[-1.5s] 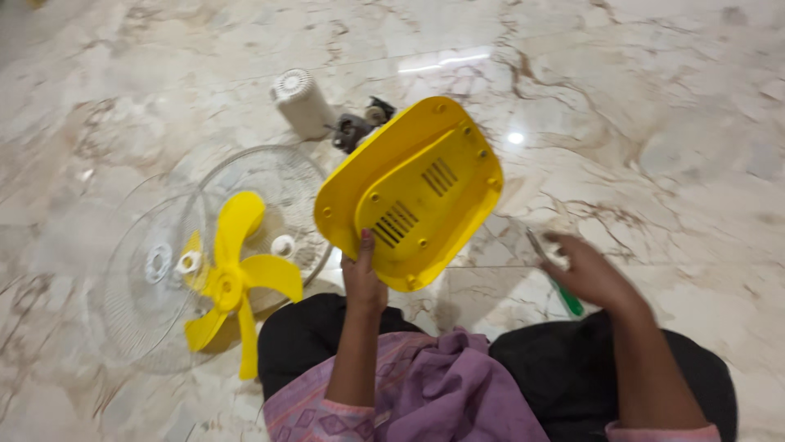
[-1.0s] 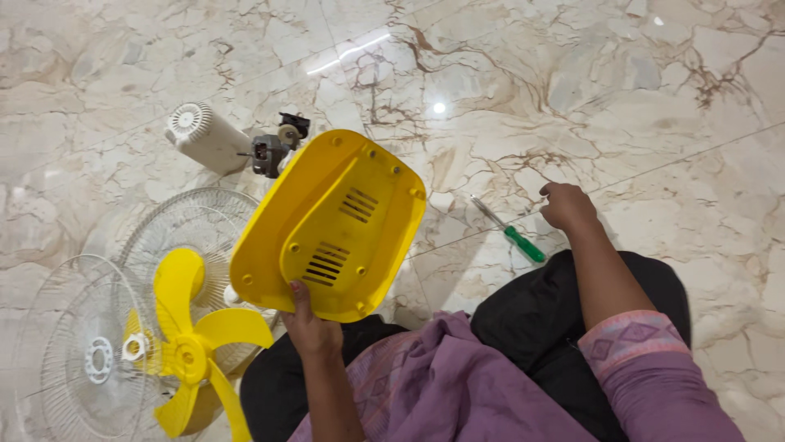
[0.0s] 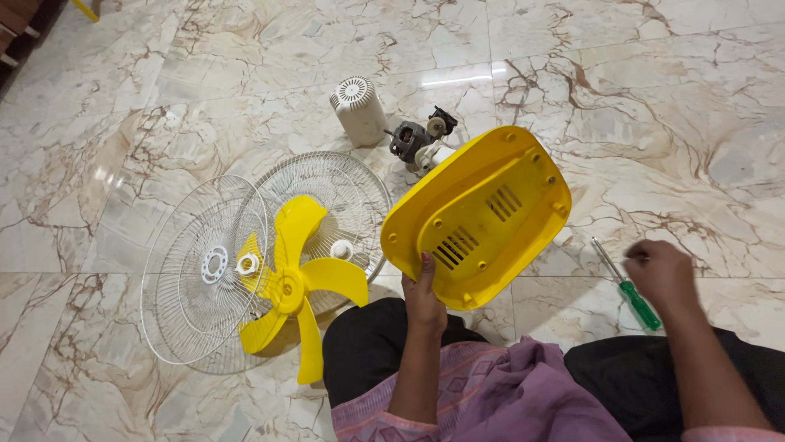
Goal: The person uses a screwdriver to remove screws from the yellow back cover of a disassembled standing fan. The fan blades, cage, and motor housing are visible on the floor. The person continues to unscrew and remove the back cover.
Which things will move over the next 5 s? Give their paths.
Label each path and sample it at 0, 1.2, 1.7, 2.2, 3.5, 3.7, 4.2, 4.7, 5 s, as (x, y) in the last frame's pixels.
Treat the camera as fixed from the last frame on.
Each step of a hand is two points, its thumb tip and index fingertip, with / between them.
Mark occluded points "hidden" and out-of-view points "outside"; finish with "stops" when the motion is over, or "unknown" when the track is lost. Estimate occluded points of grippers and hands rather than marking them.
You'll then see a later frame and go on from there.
yellow fan base with white neck and motor: (476, 217) (478, 213) (479, 215) (487, 220) stops
small metal screw: hidden (437, 238) (436, 238) (444, 240) (448, 235) stops
left hand: (425, 256)/(430, 241) (426, 261)/(427, 245) (427, 261)/(432, 245) (437, 264)/(442, 248) (438, 261)/(443, 246) (438, 261)/(443, 246) (445, 263)/(449, 248) (438, 261)/(443, 245) (438, 261)/(442, 245)
right hand: (627, 261)/(629, 252) (446, 240)/(450, 232) (442, 239)/(452, 229) (447, 240)/(460, 225) (453, 239)/(460, 231) (453, 238)/(462, 236) (456, 228)/(467, 238) (460, 247)/(477, 237) (459, 245)/(467, 229)

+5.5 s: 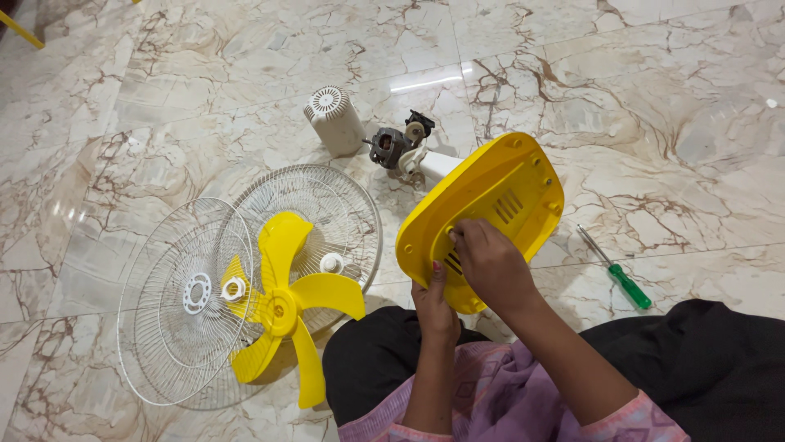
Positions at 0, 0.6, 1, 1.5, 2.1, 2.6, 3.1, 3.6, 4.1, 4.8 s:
yellow fan base with white neck and motor: (481, 216) (485, 211) (487, 212) (491, 215) (503, 220) (502, 222) (503, 222) (505, 220) (506, 218) (499, 223)
small metal screw: (450, 232) hidden hidden hidden hidden (485, 240) (485, 239) (484, 237) (480, 238) (475, 238)
left hand: (437, 263)/(439, 248) (442, 262)/(442, 248) (446, 263)/(446, 248) (451, 264)/(453, 250) (468, 266)/(465, 254) (467, 269)/(463, 255) (468, 269)/(465, 256) (468, 267)/(465, 254) (470, 267)/(466, 254) (462, 269)/(459, 257)
right hand: (455, 238)/(461, 231) (456, 227)/(464, 233) (462, 224)/(464, 235) (466, 238)/(473, 236) (489, 227)/(483, 247) (486, 244)/(496, 237) (483, 241)/(496, 247) (485, 246)/(499, 239) (488, 241)/(497, 241) (582, 247)/(585, 239)

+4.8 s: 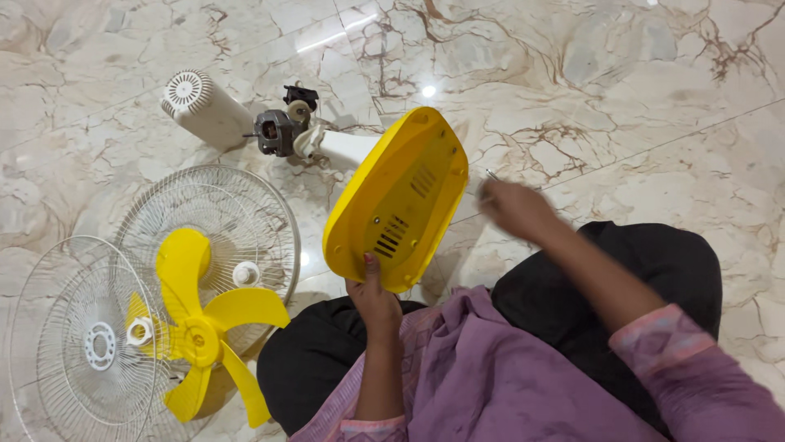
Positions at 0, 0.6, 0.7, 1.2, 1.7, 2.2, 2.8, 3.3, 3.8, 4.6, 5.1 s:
yellow fan base with white neck and motor: (396, 200) (376, 192) (370, 189) (363, 189) (355, 192) (354, 192) (357, 191) (361, 192) (362, 194) (355, 194) (354, 193)
green-handled screwdriver: (530, 210) (530, 210) (530, 210) (530, 210) (530, 210) (530, 210) (530, 210) (530, 210) (530, 210) (537, 196) (464, 281)
small metal screw: (377, 221) (342, 225) (334, 224) (323, 227) (313, 230) (316, 229) (319, 228) (327, 225) (326, 223) (317, 226) (315, 228)
small metal screw: hidden hidden hidden (456, 239) (389, 241) (386, 243) hidden hidden (394, 238) stops
left hand: (369, 255)/(367, 242) (341, 262)/(340, 242) (335, 262)/(337, 240) (326, 263)/(325, 240) (319, 268)/(322, 242) (320, 267)/(323, 242) (324, 265)/(328, 240) (329, 262)/(329, 239) (330, 262)/(329, 239) (323, 264)/(324, 239) (321, 264)/(321, 240)
right hand: (484, 203)/(487, 194) (552, 193)/(548, 191) (553, 196)/(552, 192) (460, 238)/(456, 230) (397, 249)/(398, 240) (392, 247)/(394, 241) (398, 246)/(396, 240) (394, 237)/(405, 240) (524, 207)/(539, 188) (552, 220)/(560, 202) (496, 310)/(497, 287)

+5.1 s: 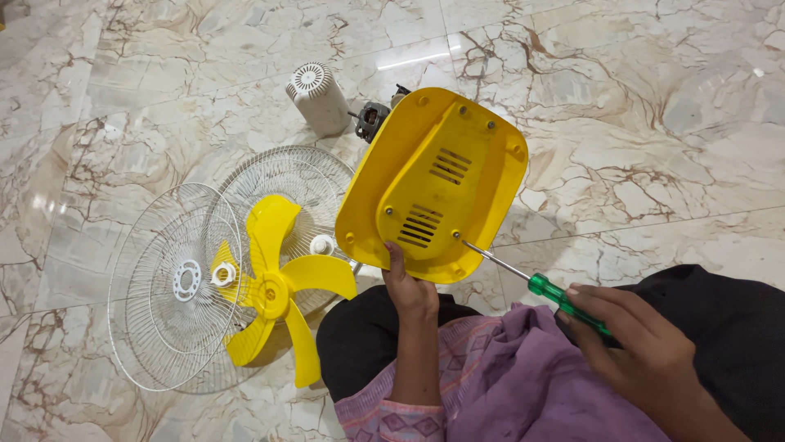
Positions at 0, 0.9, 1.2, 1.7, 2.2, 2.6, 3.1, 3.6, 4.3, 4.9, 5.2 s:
green-handled screwdriver: (536, 284) (525, 277) (525, 276) (524, 276) (523, 281) (517, 278) (513, 282) (519, 285) (519, 280) (515, 283) (519, 277)
small metal screw: (389, 211) (390, 210) (391, 212) (391, 210) (398, 208) (400, 206) (402, 206) stops
right hand: (566, 317)/(575, 293) (553, 312)/(560, 288) (553, 311)/(558, 288) (552, 310)/(557, 286) (538, 307)/(552, 291) (531, 310)/(528, 284) (525, 318)/(531, 291) (529, 307)/(531, 282) (530, 298)/(546, 284) (529, 318)/(536, 293) (531, 298)/(537, 278)

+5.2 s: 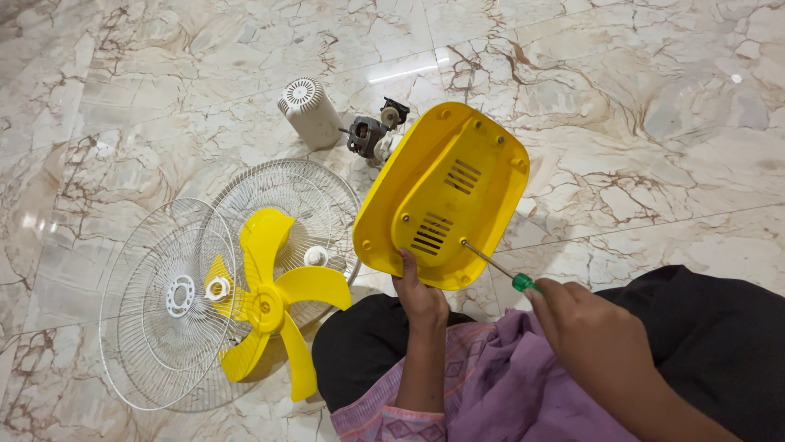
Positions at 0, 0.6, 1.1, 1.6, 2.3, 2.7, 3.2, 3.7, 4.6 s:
green-handled screwdriver: (521, 282) (523, 285) (523, 290) (524, 299) (527, 293) (527, 296) (524, 292) (525, 294) (527, 298)
right hand: (533, 304)/(538, 284) (532, 311)/(529, 285) (529, 301)/(537, 293) (530, 321)/(545, 303) (530, 308)/(544, 306) (530, 304)/(544, 296) (531, 313)/(543, 301) (530, 312)/(536, 288) (534, 313)/(542, 302)

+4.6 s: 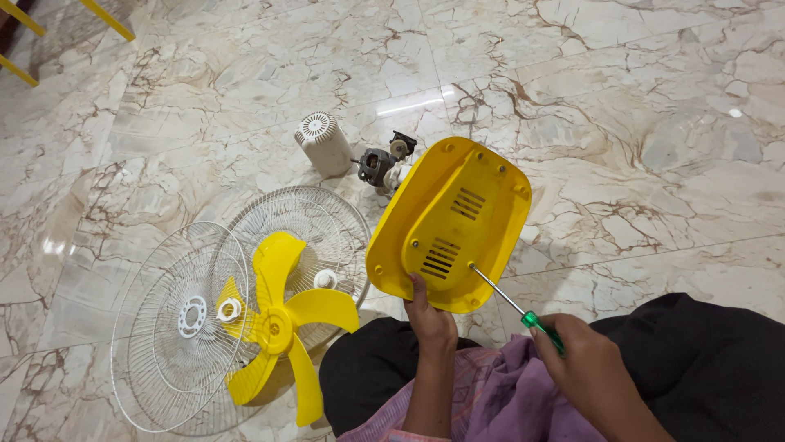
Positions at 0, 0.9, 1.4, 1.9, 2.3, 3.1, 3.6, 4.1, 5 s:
right hand: (536, 334)/(544, 323) (535, 335)/(538, 313) (537, 326)/(534, 342) (536, 340)/(535, 315) (529, 346)/(529, 319) (539, 339)/(537, 325) (542, 366)/(540, 331) (541, 355)/(548, 323) (551, 346)/(555, 317)

